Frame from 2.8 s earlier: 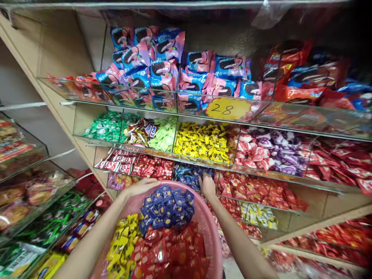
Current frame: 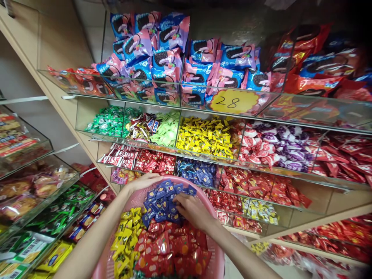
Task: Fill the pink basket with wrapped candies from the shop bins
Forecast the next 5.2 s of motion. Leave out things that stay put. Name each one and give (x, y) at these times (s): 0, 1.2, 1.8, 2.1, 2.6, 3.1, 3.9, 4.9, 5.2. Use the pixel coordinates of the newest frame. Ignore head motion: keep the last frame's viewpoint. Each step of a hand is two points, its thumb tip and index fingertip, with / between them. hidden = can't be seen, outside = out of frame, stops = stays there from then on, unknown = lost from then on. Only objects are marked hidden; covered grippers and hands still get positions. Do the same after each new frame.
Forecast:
blue wrapped candy: hidden (204, 176) (194, 183) (185, 182) (189, 189) (192, 192) (184, 200) (176, 196) (179, 194)
right hand: (179, 206)/(173, 205) (206, 174)/(204, 175) (201, 185)/(199, 183) (191, 197)/(185, 194) (192, 197)/(188, 195) (190, 196)/(195, 190) (190, 200)/(189, 189) (177, 198)/(173, 196) (179, 195)/(175, 191)

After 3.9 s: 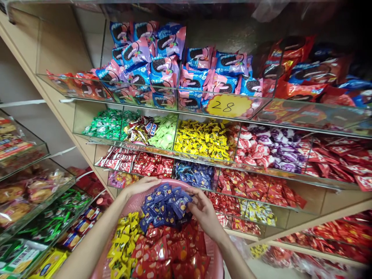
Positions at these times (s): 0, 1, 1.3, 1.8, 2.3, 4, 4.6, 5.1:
blue wrapped candy: (182, 203) (174, 199) (177, 197) (181, 193) hidden hidden hidden hidden
blue wrapped candy: hidden hidden hidden hidden hidden (189, 188) (176, 201) hidden
right hand: (188, 203)/(186, 191) (175, 201)/(171, 199) (177, 198)/(173, 194) (179, 193)/(177, 187) (205, 180)/(200, 175) (191, 190)/(189, 186) (183, 197)/(181, 195) (176, 216)/(186, 225)

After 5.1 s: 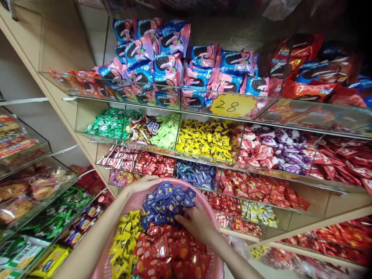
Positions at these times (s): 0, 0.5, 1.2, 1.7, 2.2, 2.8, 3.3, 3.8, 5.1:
blue wrapped candy: hidden hidden hidden hidden hidden hidden hidden (199, 177) (182, 190)
right hand: (177, 216)/(188, 226) (180, 216)/(178, 222) (173, 221)/(174, 224) (169, 208)/(169, 208) (166, 208)/(168, 208) (199, 178)/(202, 176) (197, 179)/(201, 177) (199, 178)/(203, 177) (187, 186)/(182, 189)

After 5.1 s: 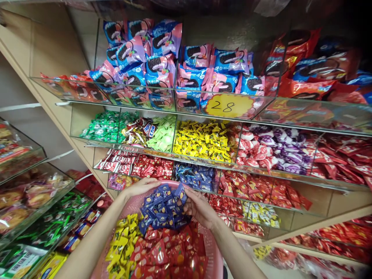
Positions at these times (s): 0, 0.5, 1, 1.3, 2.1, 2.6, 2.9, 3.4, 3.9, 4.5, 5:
blue wrapped candy: (180, 194) (180, 194) (177, 199) (179, 197) (175, 201) hidden hidden hidden hidden hidden hidden
right hand: (184, 189)/(180, 193) (178, 197)/(179, 195) (177, 200)/(180, 199) (179, 198)/(179, 200) (177, 200)/(176, 196) (172, 209)/(170, 201) (172, 209)/(167, 202) (173, 208)/(170, 205) (191, 184)/(190, 183) (196, 184)/(195, 187) (202, 177)/(203, 181)

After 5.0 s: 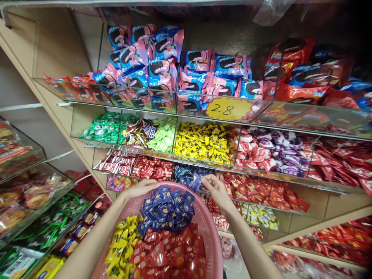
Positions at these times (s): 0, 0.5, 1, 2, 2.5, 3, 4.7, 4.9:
blue wrapped candy: (196, 182) (194, 187) (186, 188) (193, 202) (183, 201) (178, 196) hidden hidden
right hand: (202, 179)/(202, 182) (199, 187)/(198, 189) (193, 204)/(183, 199) (196, 190)/(189, 192) (189, 196)/(185, 192) (185, 193)/(178, 187) (207, 177)/(209, 177) (207, 178)/(208, 177)

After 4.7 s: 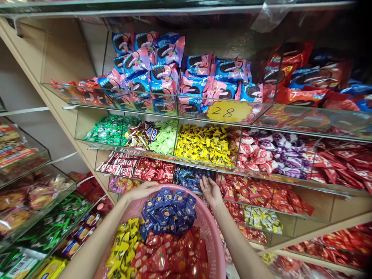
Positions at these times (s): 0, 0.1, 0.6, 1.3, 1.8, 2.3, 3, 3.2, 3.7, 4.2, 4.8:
blue wrapped candy: hidden hidden (203, 180) (187, 186) (191, 187) (182, 200) (180, 202) (179, 201) (171, 208) hidden hidden
right hand: (208, 179)/(210, 179) (209, 180)/(210, 179) (207, 186)/(205, 182) (197, 190)/(197, 186) (196, 193)/(198, 184) (186, 200)/(188, 196) (184, 202)/(187, 204) (184, 203)/(186, 204) (175, 208)/(179, 210) (163, 208)/(160, 211) (154, 221)/(159, 221)

